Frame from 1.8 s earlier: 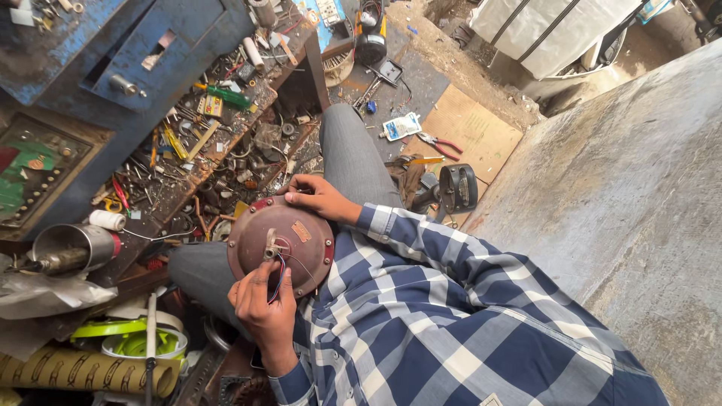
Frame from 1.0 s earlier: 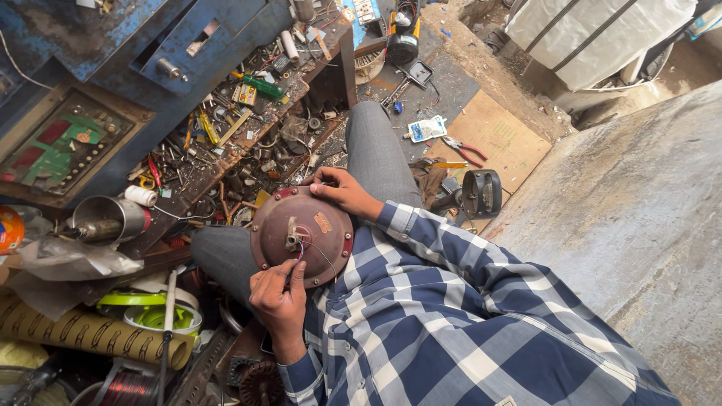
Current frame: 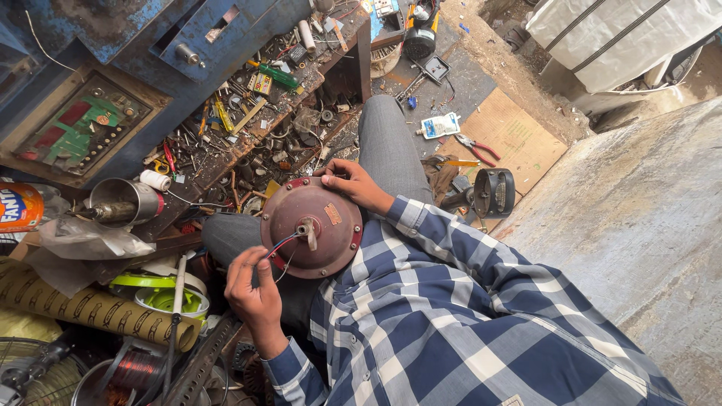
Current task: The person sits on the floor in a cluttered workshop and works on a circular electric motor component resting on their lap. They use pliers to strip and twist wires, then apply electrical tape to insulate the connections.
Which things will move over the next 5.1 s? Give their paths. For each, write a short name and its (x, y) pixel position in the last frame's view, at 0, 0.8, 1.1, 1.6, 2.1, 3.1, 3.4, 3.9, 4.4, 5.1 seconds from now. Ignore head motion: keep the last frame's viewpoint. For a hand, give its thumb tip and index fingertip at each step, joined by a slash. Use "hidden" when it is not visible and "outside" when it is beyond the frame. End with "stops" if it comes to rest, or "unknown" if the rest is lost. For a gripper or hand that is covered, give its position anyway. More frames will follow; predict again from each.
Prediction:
left hand: (266, 255)/(265, 250) (293, 240)/(293, 222) (293, 237)/(291, 227) (317, 259)/(312, 258) (322, 260)/(319, 260) (292, 259)/(289, 259) (320, 267)/(316, 267) (297, 263)/(295, 262) (314, 268)/(312, 268) (296, 290)/(295, 292)

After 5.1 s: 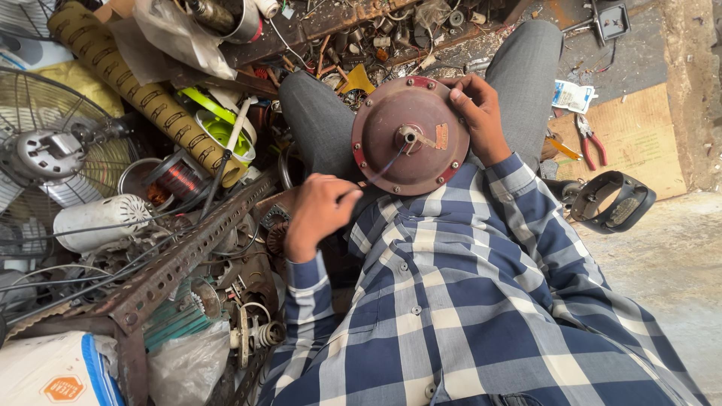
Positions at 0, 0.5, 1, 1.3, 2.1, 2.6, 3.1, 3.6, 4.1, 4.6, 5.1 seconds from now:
round maroon fan motor with wire leads: (411, 135) (400, 137) (372, 147) (374, 151) stops
left hand: (359, 191)/(356, 191) (369, 193)/(368, 198) (362, 165)/(365, 157) (362, 156)/(369, 149) (362, 161)/(365, 157) (363, 159)/(364, 159) (367, 154)/(365, 159) (359, 153)/(355, 164) (365, 186)/(354, 172) (349, 166)/(348, 161) (346, 159)/(332, 141)
right hand: (453, 92)/(456, 97) (452, 111)/(452, 102) (384, 155)/(378, 139) (383, 158)/(376, 145) (389, 155)/(388, 139) stops

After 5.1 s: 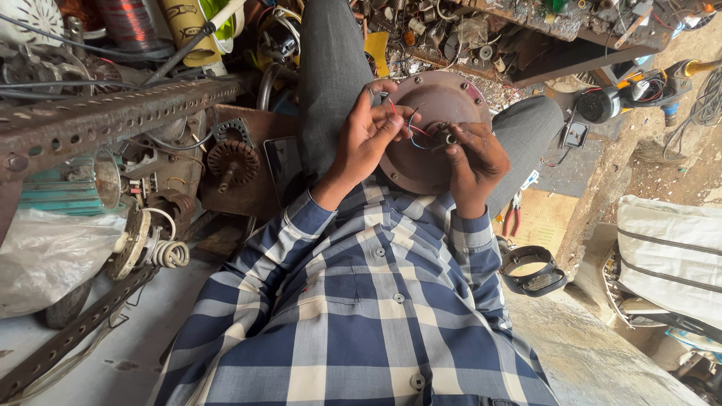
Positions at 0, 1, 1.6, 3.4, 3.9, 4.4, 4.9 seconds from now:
round maroon fan motor with wire leads: (434, 132) (422, 128) (435, 116) hidden (420, 130) (423, 138) (423, 131)
black-handled metal scissors: hidden hidden hidden hidden outside outside (689, 71)
left hand: (399, 117)/(396, 90) (399, 110)/(398, 98) (400, 86)/(405, 84) unknown
right hand: (446, 143)/(455, 131) (510, 43)/(519, 32) (458, 51)/(454, 43) unknown

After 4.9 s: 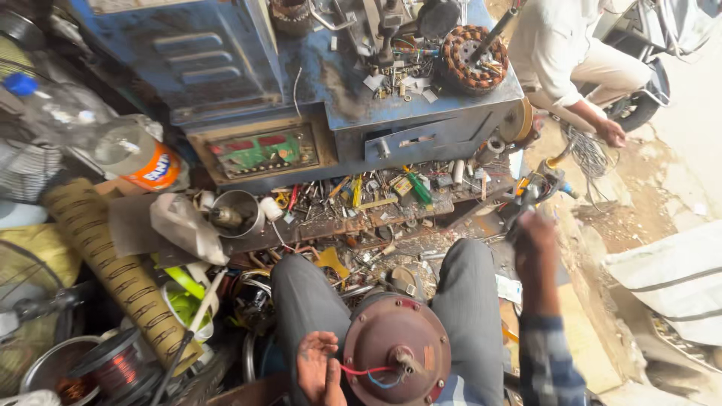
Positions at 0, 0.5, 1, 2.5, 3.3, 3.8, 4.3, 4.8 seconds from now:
round maroon fan motor with wire leads: (396, 352) (392, 340) (380, 358) (396, 352) (399, 348) (401, 345) (403, 344) (398, 347)
black-handled metal scissors: (523, 212) (455, 265) (458, 297) (425, 358) (427, 360) (430, 358) (449, 350) (451, 340)
left hand: (337, 359)/(317, 337) (355, 348)/(332, 337) (331, 362)/(310, 343) (395, 326)/(397, 327) (396, 329)/(400, 323) (402, 329)/(402, 321) (402, 325)/(402, 316) (374, 321)/(385, 307)
right hand: (527, 216)/(527, 219) (458, 276)/(464, 269) (483, 290)/(467, 291) (441, 365)/(432, 337) (436, 373)/(435, 341) (441, 369)/(434, 335) (452, 368)/(451, 336) (453, 350)/(463, 324)

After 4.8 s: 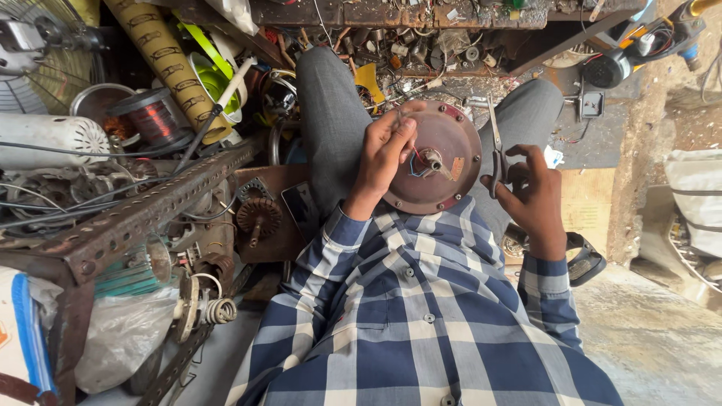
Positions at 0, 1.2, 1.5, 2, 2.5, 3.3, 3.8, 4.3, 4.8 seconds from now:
round maroon fan motor with wire leads: (426, 157) (440, 160) (436, 159) (450, 161) (461, 155) (439, 147) (435, 147) (432, 151) (425, 148)
black-handled metal scissors: (498, 152) outside outside outside outside hidden hidden hidden hidden
small brown sandpaper piece: hidden hidden hidden (457, 106) (458, 106) (449, 115) (444, 111) (443, 117) (440, 118)
left hand: (408, 121)/(425, 111) (379, 164)/(383, 161) (394, 131)/(387, 103) (425, 131)/(421, 97) (432, 138)/(433, 109) (435, 138)/(420, 122) (440, 142)/(430, 104) (436, 144)/(426, 129) (436, 140)/(424, 117)
right hand: (485, 179)/(507, 156) outside (448, 76)/(441, 44) (455, 138)/(450, 123) (456, 146)/(462, 134) (447, 143)/(448, 134) (447, 143)/(448, 135) (447, 146)/(446, 138) (444, 148)/(446, 143)

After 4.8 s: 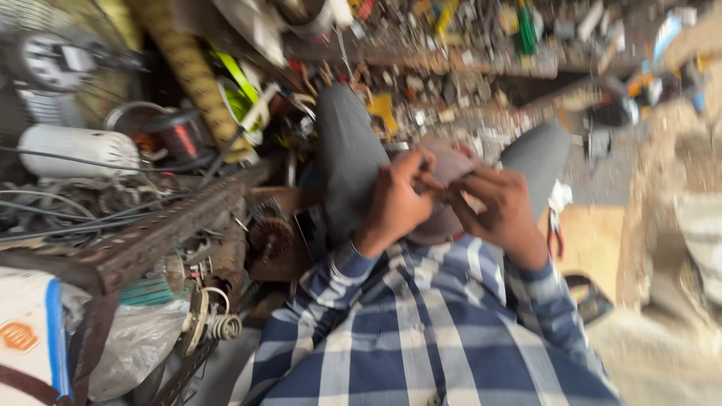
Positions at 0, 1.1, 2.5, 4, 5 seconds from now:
round maroon fan motor with wire leads: (434, 192) (426, 195) (430, 194) (420, 198) (453, 193)
small brown sandpaper piece: (449, 166) (432, 163) (433, 166) (429, 168) (439, 183)
left hand: (445, 185)/(434, 164) (435, 185)/(433, 140) (436, 186)/(436, 150) (437, 192)/(429, 177) (428, 184)/(429, 170)
right hand: (452, 193)/(454, 189) (446, 179)/(442, 172) (449, 187)/(445, 180) (444, 191)/(436, 183) (437, 214)/(436, 195)

